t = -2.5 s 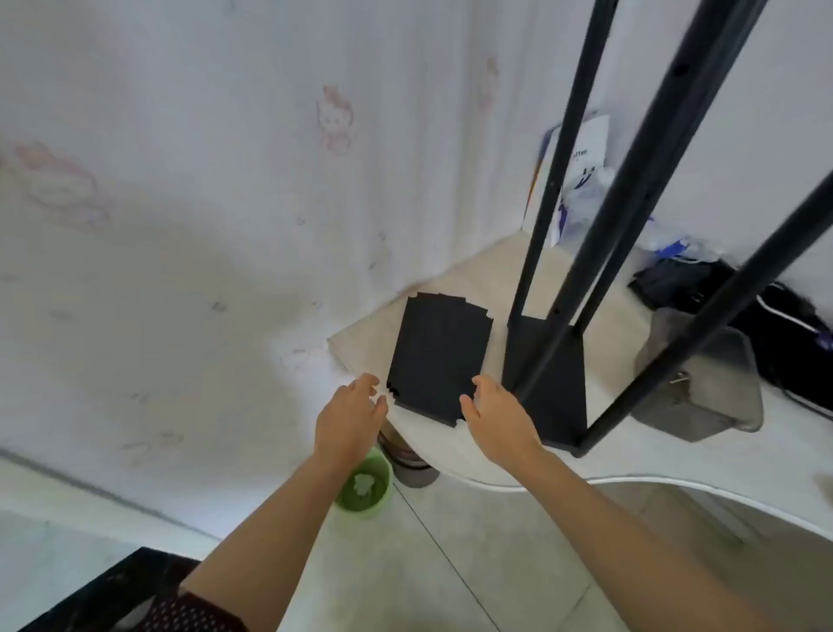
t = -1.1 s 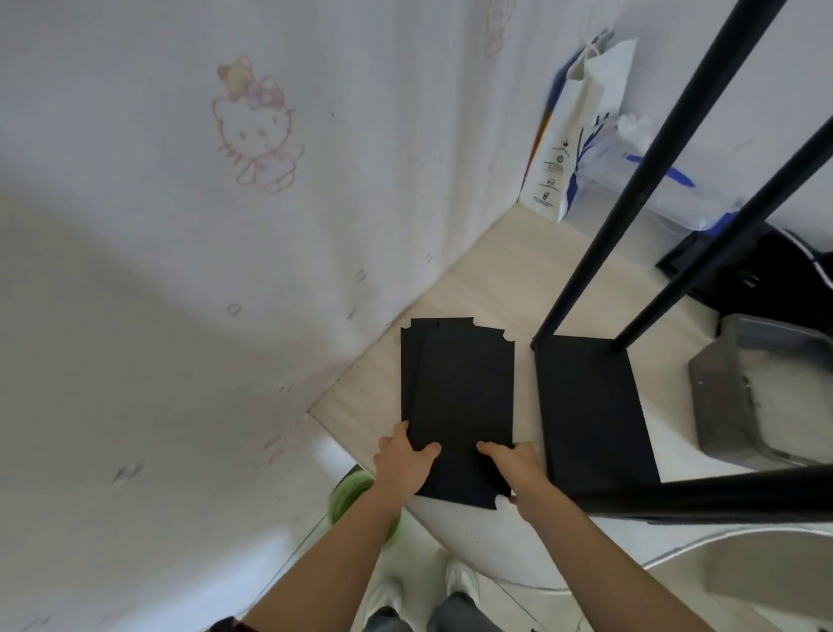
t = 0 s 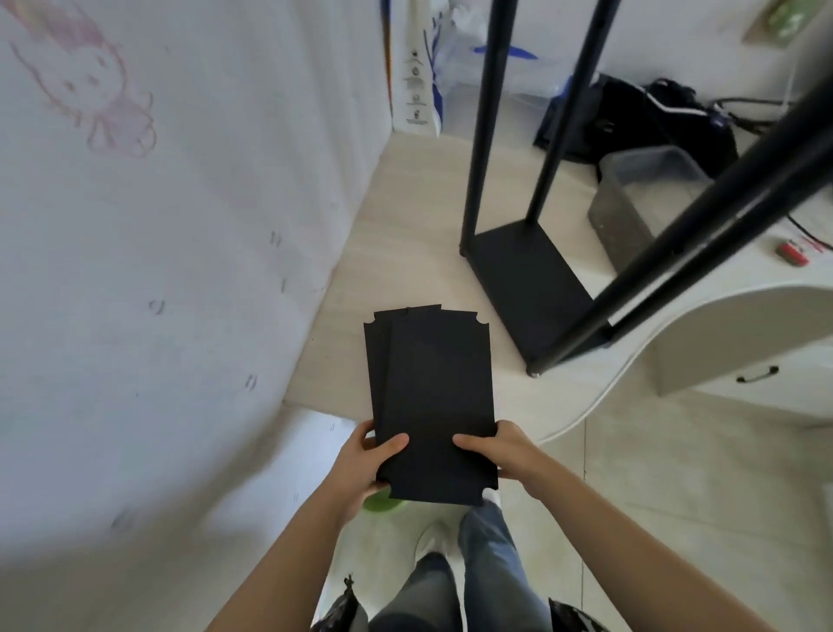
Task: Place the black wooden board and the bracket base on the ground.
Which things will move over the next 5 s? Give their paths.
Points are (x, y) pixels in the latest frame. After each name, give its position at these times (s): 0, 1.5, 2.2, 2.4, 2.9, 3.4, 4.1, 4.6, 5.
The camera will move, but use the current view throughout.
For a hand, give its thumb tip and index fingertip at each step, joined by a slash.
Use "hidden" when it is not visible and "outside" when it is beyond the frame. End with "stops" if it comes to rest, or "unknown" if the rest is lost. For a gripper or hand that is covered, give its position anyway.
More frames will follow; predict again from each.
stack of black notched boards: (433, 403) outside outside outside outside outside outside (704, 631) outside
left hand: (406, 437)/(388, 423) outside/(717, 599) outside outside outside outside (686, 625)/(677, 601) (676, 622)/(670, 599) (722, 620)/(713, 604)
right hand: (451, 439)/(468, 437) outside outside outside outside outside outside outside outside

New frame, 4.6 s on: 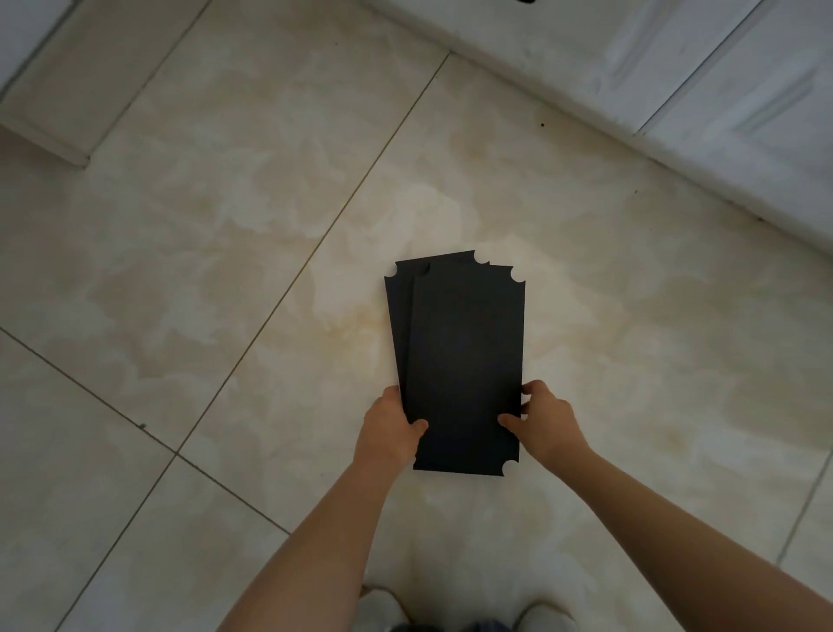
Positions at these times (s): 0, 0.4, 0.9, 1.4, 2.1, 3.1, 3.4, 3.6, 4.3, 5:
stack of black notched boards: (459, 364) (452, 338) stops
left hand: (423, 418)/(399, 391) (367, 422)/(352, 392) unknown
right hand: (501, 413)/(523, 391) (563, 418)/(576, 390) unknown

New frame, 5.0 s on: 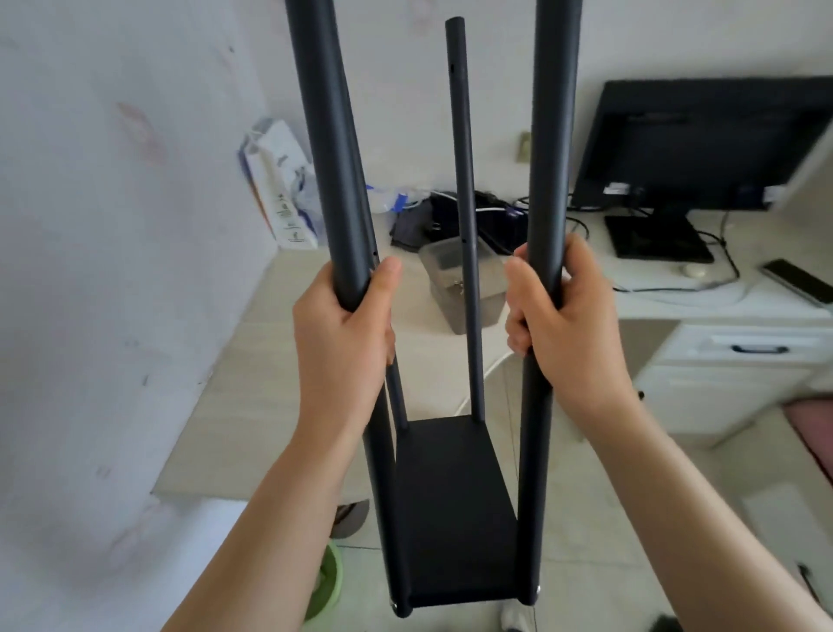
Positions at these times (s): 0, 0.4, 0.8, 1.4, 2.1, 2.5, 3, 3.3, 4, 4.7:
black four-post bracket base: (453, 508) (527, 592) outside outside outside outside outside outside outside outside
left hand: (390, 258)/(382, 294) (624, 351)/(595, 369) outside unknown
right hand: (514, 263)/(523, 268) (802, 429)/(820, 439) outside unknown

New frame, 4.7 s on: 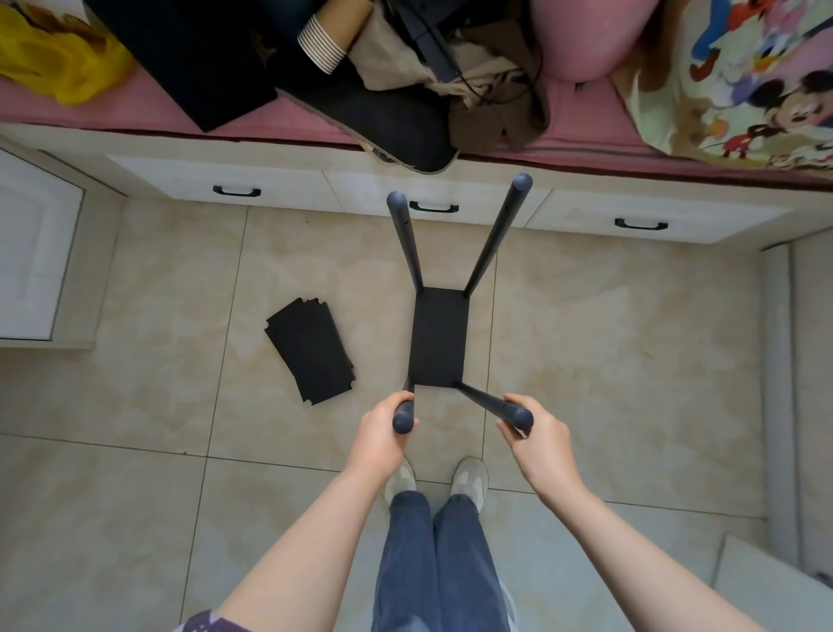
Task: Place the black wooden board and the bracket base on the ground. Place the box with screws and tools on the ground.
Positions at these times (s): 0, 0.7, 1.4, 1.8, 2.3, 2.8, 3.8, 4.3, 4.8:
left hand: (407, 421)/(410, 397) (339, 487)/(345, 447) outside outside outside unknown
right hand: (501, 424)/(503, 401) (502, 483)/(501, 445) outside outside outside outside outside outside outside

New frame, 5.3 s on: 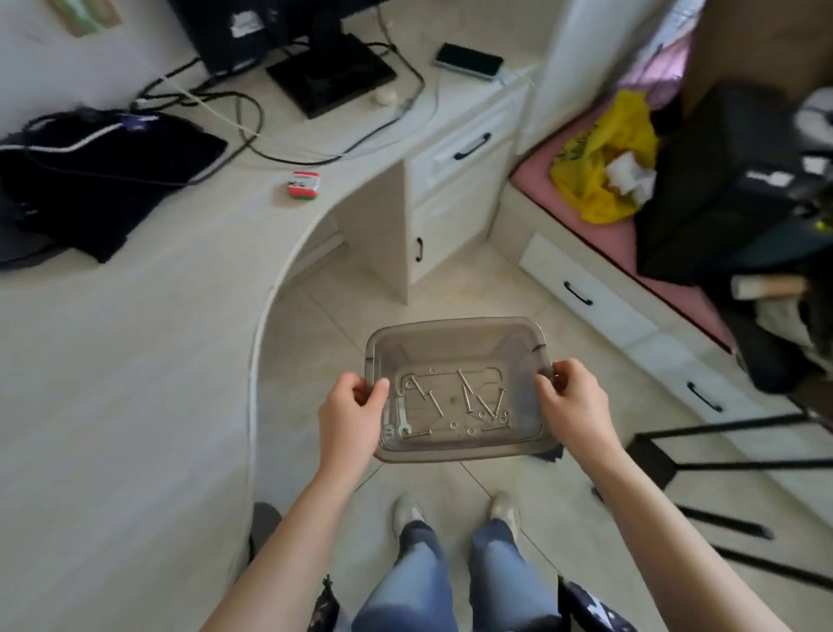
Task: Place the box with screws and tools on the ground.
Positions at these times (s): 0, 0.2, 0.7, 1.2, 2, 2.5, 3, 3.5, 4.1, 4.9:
translucent gray box of screws and tools: (459, 390) (528, 417) (727, 490) outside outside outside (786, 621) (716, 574) (703, 581) (710, 583)
left hand: (382, 380)/(368, 402) (455, 394)/(441, 414) (659, 452)/(648, 465) (799, 498)/(786, 512) outside outside (773, 603)/(763, 591) (703, 571)/(696, 562) (683, 585)/(675, 583) (688, 566)/(689, 560)
right hand: (541, 374)/(544, 376) (620, 422)/(624, 423) outside outside outside outside outside (769, 601)/(774, 587) (752, 602)/(761, 586) (716, 616)/(746, 617)

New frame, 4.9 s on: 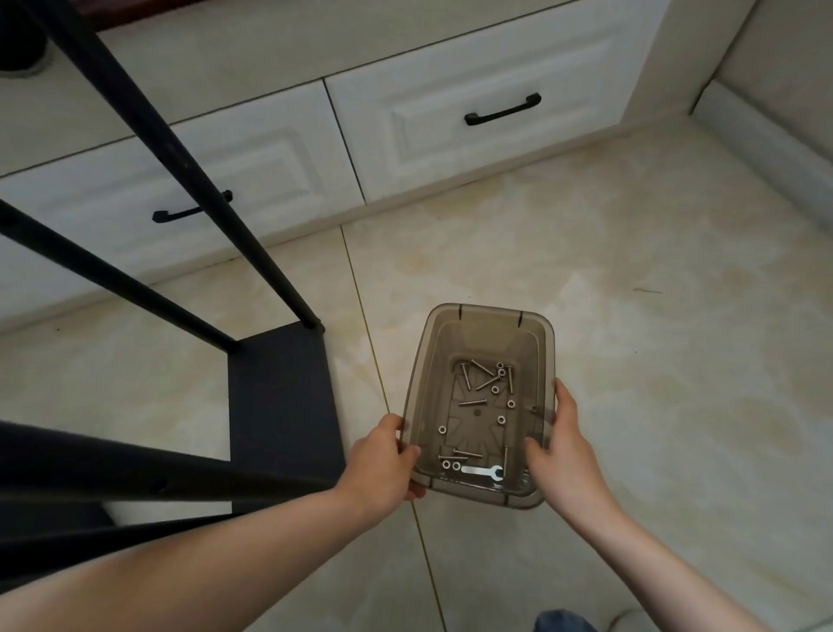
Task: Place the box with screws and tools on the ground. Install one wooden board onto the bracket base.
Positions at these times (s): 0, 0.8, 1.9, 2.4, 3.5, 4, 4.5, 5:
black four-post bracket base: (285, 414) (285, 414) (256, 446) (243, 455) (278, 444) (269, 450) (249, 457) (233, 447)
translucent gray box of screws and tools: (479, 404) (489, 363) (470, 400) stops
left hand: (413, 443)/(414, 427) (409, 425)/(402, 405) outside outside outside outside outside outside
right hand: (534, 442)/(555, 380) (541, 388)/(567, 351) outside outside outside (222, 260)/(304, 187) (216, 242)/(216, 165) (157, 293)/(142, 228)

